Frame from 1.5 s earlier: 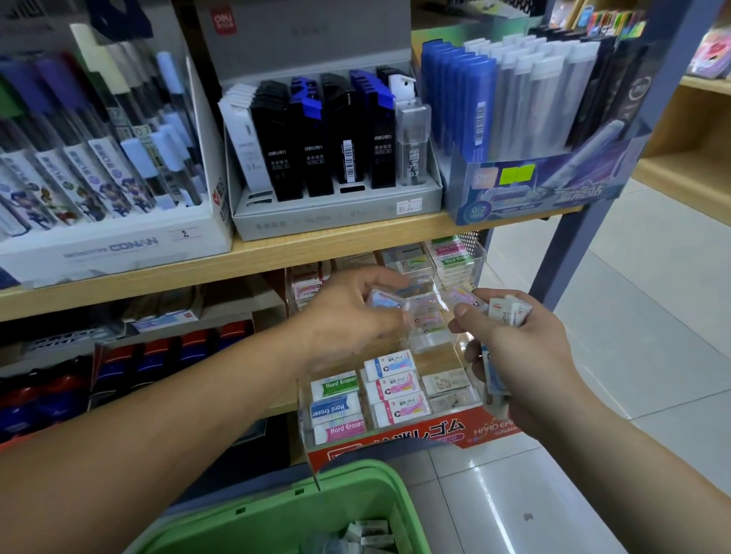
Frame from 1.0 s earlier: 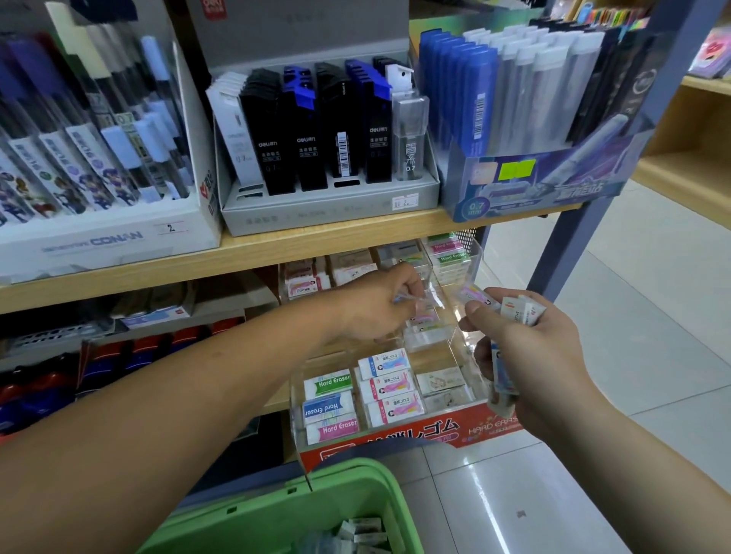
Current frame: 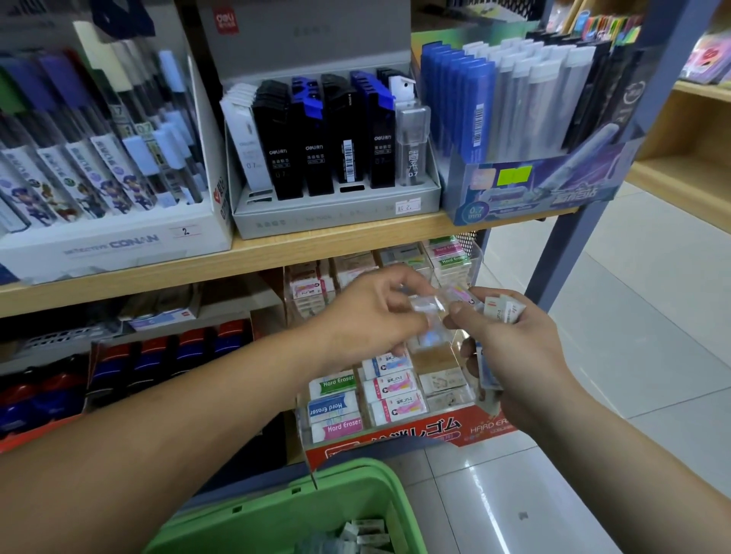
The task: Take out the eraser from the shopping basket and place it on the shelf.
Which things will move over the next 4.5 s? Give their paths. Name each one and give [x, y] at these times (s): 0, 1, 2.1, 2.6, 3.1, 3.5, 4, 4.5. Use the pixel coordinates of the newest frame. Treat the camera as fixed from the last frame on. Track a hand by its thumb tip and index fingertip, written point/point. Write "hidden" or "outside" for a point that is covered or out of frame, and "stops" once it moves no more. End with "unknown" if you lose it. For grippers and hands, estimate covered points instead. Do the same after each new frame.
clear-wrapped pink eraser: [460, 298] [479, 300] [475, 302] [442, 307] [415, 277] [427, 305] [418, 303] [418, 303]
white eraser with orange picture: [490, 400] [504, 402] [506, 406] [500, 411] [495, 397] [480, 376] [469, 357] [438, 334]
white eraser with pastel blue sleeve: [488, 368] [501, 369] [504, 371] [493, 378] [495, 353] [480, 337] [484, 321] [496, 326]
white eraser with yellow-green picture: [493, 308] [510, 312] [511, 313] [485, 318] hidden hidden hidden hidden
white eraser with red picture: [512, 310] [530, 314] [528, 314] [501, 316] hidden hidden hidden [530, 300]
left hand: [428, 319]/[429, 298] [427, 318]/[418, 316] [422, 306]/[419, 302] [452, 318]/[459, 295] [423, 289]/[427, 273] [425, 302]/[411, 307] [464, 368]/[460, 334] [423, 342]/[435, 328]
right hand: [454, 300]/[461, 292] [471, 305]/[481, 297] [473, 305]/[476, 301] [447, 315]/[447, 306] [475, 280]/[462, 308] [468, 326]/[467, 291] [486, 321]/[485, 281] [483, 308]/[491, 285]

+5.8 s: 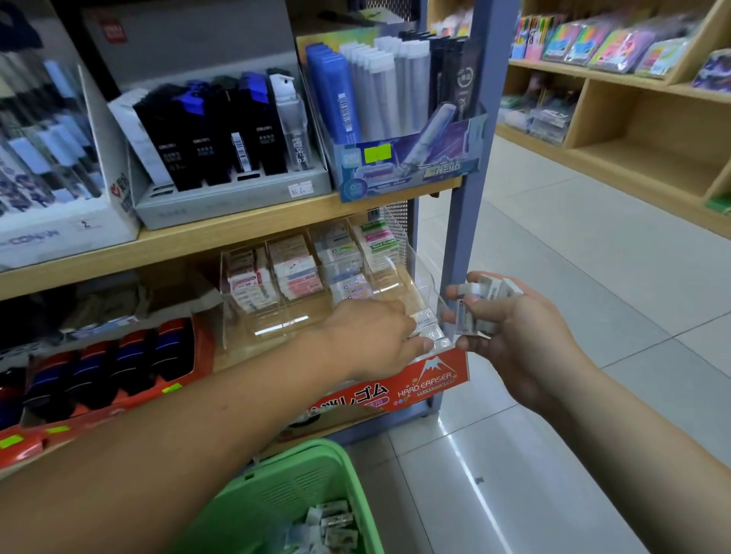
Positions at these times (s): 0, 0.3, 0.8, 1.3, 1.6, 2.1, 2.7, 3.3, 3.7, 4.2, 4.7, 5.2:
white eraser with pastel blue sleeve: [466, 308] [449, 302] [381, 296] [294, 323] [273, 313] [309, 320] hidden hidden hidden hidden hidden hidden
white eraser with yellow-green picture: hidden hidden [451, 290] [384, 302] [371, 310] [397, 289] [330, 311] [319, 308] [389, 293] [411, 287] [427, 322] hidden
white eraser with red picture: [504, 291] [479, 290] [478, 290] [409, 306] [391, 302] [417, 284] [363, 299] [394, 285] [410, 307] [462, 285] [454, 301] [423, 322]
left hand: [432, 337]/[402, 335] [436, 296]/[433, 306] [368, 288]/[374, 282] [281, 318]/[285, 315] [260, 310]/[265, 307] [299, 308]/[304, 308] [315, 300]/[325, 285] [315, 309]/[334, 292] [382, 290]/[397, 282] [410, 290]/[420, 277] [423, 331]/[424, 338] [423, 315]/[421, 318]
right hand: [468, 302]/[467, 278] [452, 297]/[435, 288] [449, 289]/[443, 288] [383, 293]/[377, 294] [370, 302]/[365, 298] [397, 284]/[393, 287] [337, 304]/[327, 300] [387, 270]/[372, 264] [415, 290]/[421, 289] [467, 271]/[474, 272] [472, 289]/[474, 295] [449, 288]/[457, 289]

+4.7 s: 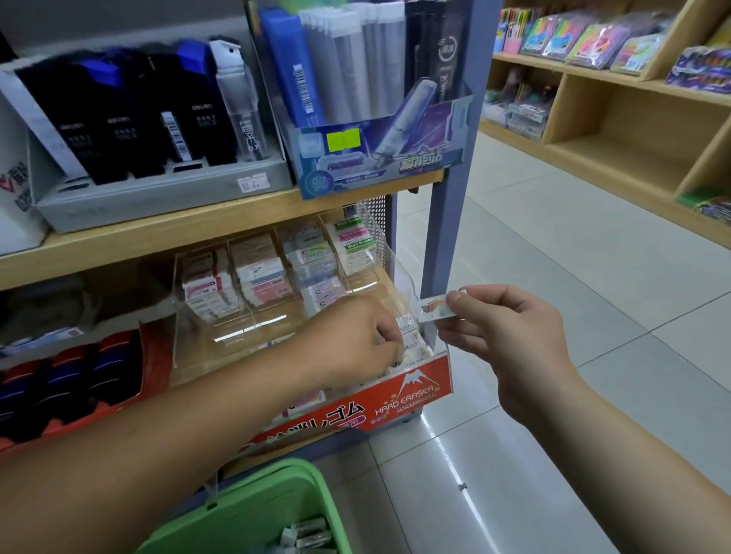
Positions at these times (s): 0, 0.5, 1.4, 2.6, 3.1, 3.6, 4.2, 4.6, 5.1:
white eraser with red picture: [436, 307] [402, 330] [380, 338] stops
left hand: [402, 341]/[404, 348] [403, 322]/[400, 326] outside outside outside outside outside outside [14, 547]/outside
right hand: [455, 294]/[458, 301] [430, 293]/[439, 293] outside outside outside outside outside outside outside

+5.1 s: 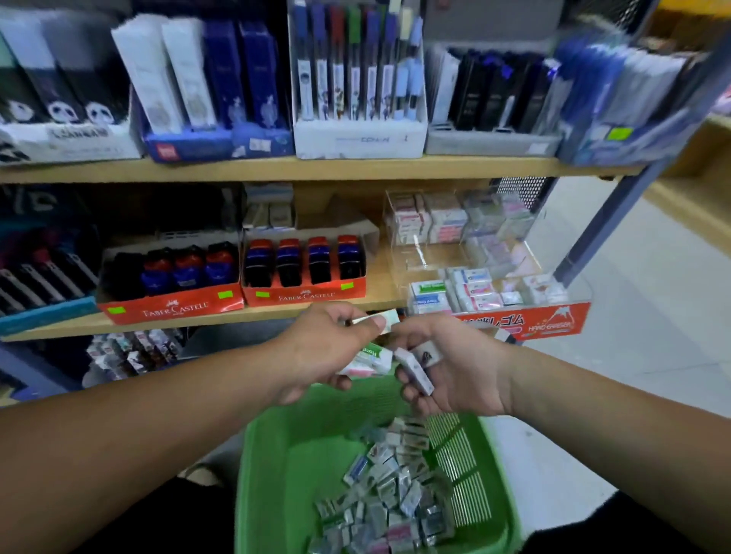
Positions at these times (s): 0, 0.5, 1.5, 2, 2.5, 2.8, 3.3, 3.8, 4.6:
green Hard Eraser: [371, 359] [403, 312] [423, 282] [442, 298] [443, 309] stops
white eraser with faint drawing: [378, 321] [459, 286] [458, 277] [490, 272] [511, 259] [518, 250] [548, 261] [555, 262] [519, 280]
translucent teal eraser: hidden hidden hidden [416, 279] [457, 259] [482, 246] [518, 240] [522, 237] [502, 261]
blue Hard Eraser: [413, 371] [485, 300] [488, 294] [521, 298] [546, 288] [576, 290] [579, 314] [591, 301] [602, 298]
white eraser with olive-green sides: hidden hidden [470, 293] hidden hidden hidden hidden hidden [593, 291]
left hand: [386, 314]/[382, 331] [415, 272]/[410, 296] [434, 264]/[435, 260] [437, 293]/[435, 291] [502, 265]/[496, 259] [511, 256]/[514, 247] [541, 257]/[566, 235] [541, 266]/[553, 246] [516, 271]/[516, 267]
right hand: [389, 337]/[399, 359] [454, 278]/[460, 274] [459, 275]/[449, 272] [491, 272]/[482, 266] [510, 259]/[500, 255] [556, 249]/[551, 248] [548, 266]/[541, 278] [567, 258]/[552, 270] [581, 252]/[563, 267]

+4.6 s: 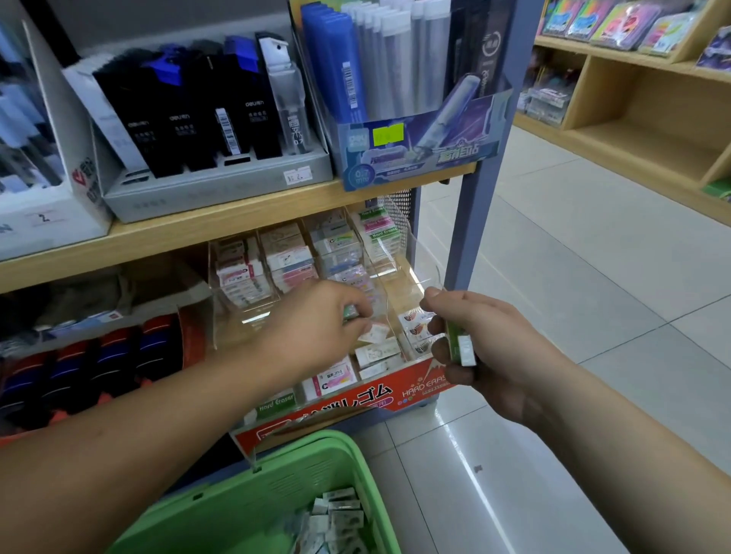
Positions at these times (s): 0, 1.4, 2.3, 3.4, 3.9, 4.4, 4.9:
translucent teal eraser: [351, 311] [339, 332] [329, 263] [358, 306] [348, 270] stops
blue Hard Eraser: [466, 350] [407, 376] [414, 334] [405, 348] [427, 331] [394, 319] [353, 303]
white eraser with olive-green sides: [453, 342] [390, 367] [402, 327] [394, 336] [414, 322] [400, 293] [399, 332]
white eraser with small cartoon: hidden hidden hidden hidden hidden [410, 298] [380, 308]
left hand: [370, 320]/[371, 314] [325, 342]/[333, 313] [323, 276]/[321, 251] [337, 309]/[351, 290] [337, 274]/[337, 274] [406, 332]/[403, 307] [347, 313]/[340, 291]
right hand: [426, 291]/[416, 311] [347, 323]/[343, 333] [373, 309]/[374, 297] [365, 288]/[358, 307] [389, 285]/[385, 296] [392, 269]/[365, 278] [362, 298]/[359, 311]

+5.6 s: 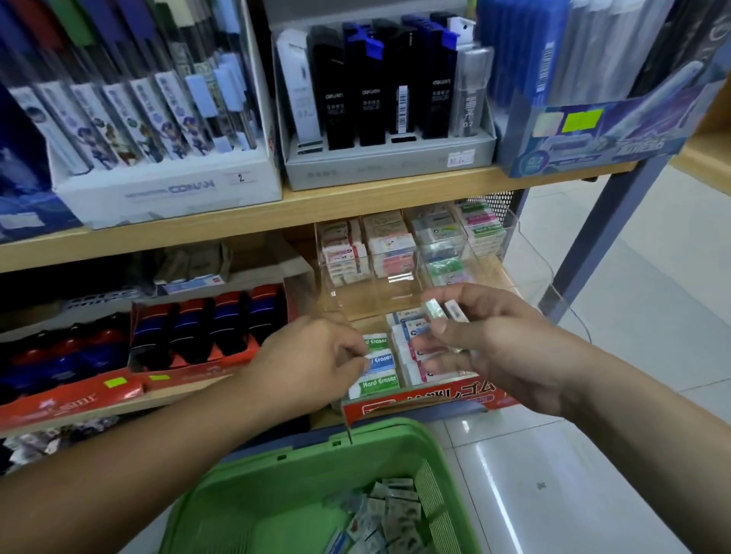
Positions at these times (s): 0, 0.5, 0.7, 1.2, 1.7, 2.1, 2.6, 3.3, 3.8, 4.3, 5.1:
white eraser with olive-green sides: [435, 312] [405, 339] [402, 334] [430, 337] [477, 332] [471, 333] [471, 333] [471, 333] [471, 333] [471, 333] hidden
white eraser with small cartoon: [456, 312] [441, 325] [458, 317] [513, 289] [551, 311] [523, 308] [494, 300] [527, 313] [524, 308] [517, 310] [517, 310]
left hand: [370, 360]/[372, 360] [382, 336]/[389, 317] [374, 338]/[384, 319] [416, 345]/[416, 333] [473, 342]/[477, 345] [481, 317]/[499, 315] [495, 307]/[494, 291] [532, 300]/[525, 308] [542, 310]/[519, 306] [455, 379]/[454, 383] outside
right hand: [430, 331]/[419, 302] [417, 350]/[414, 283] [432, 328]/[420, 298] [502, 285]/[497, 263] [556, 290]/[560, 285] [546, 298]/[539, 291] [585, 277]/[591, 274] [568, 309]/[564, 325] [562, 312]/[560, 326] [522, 362]/[566, 307] outside/[362, 542]

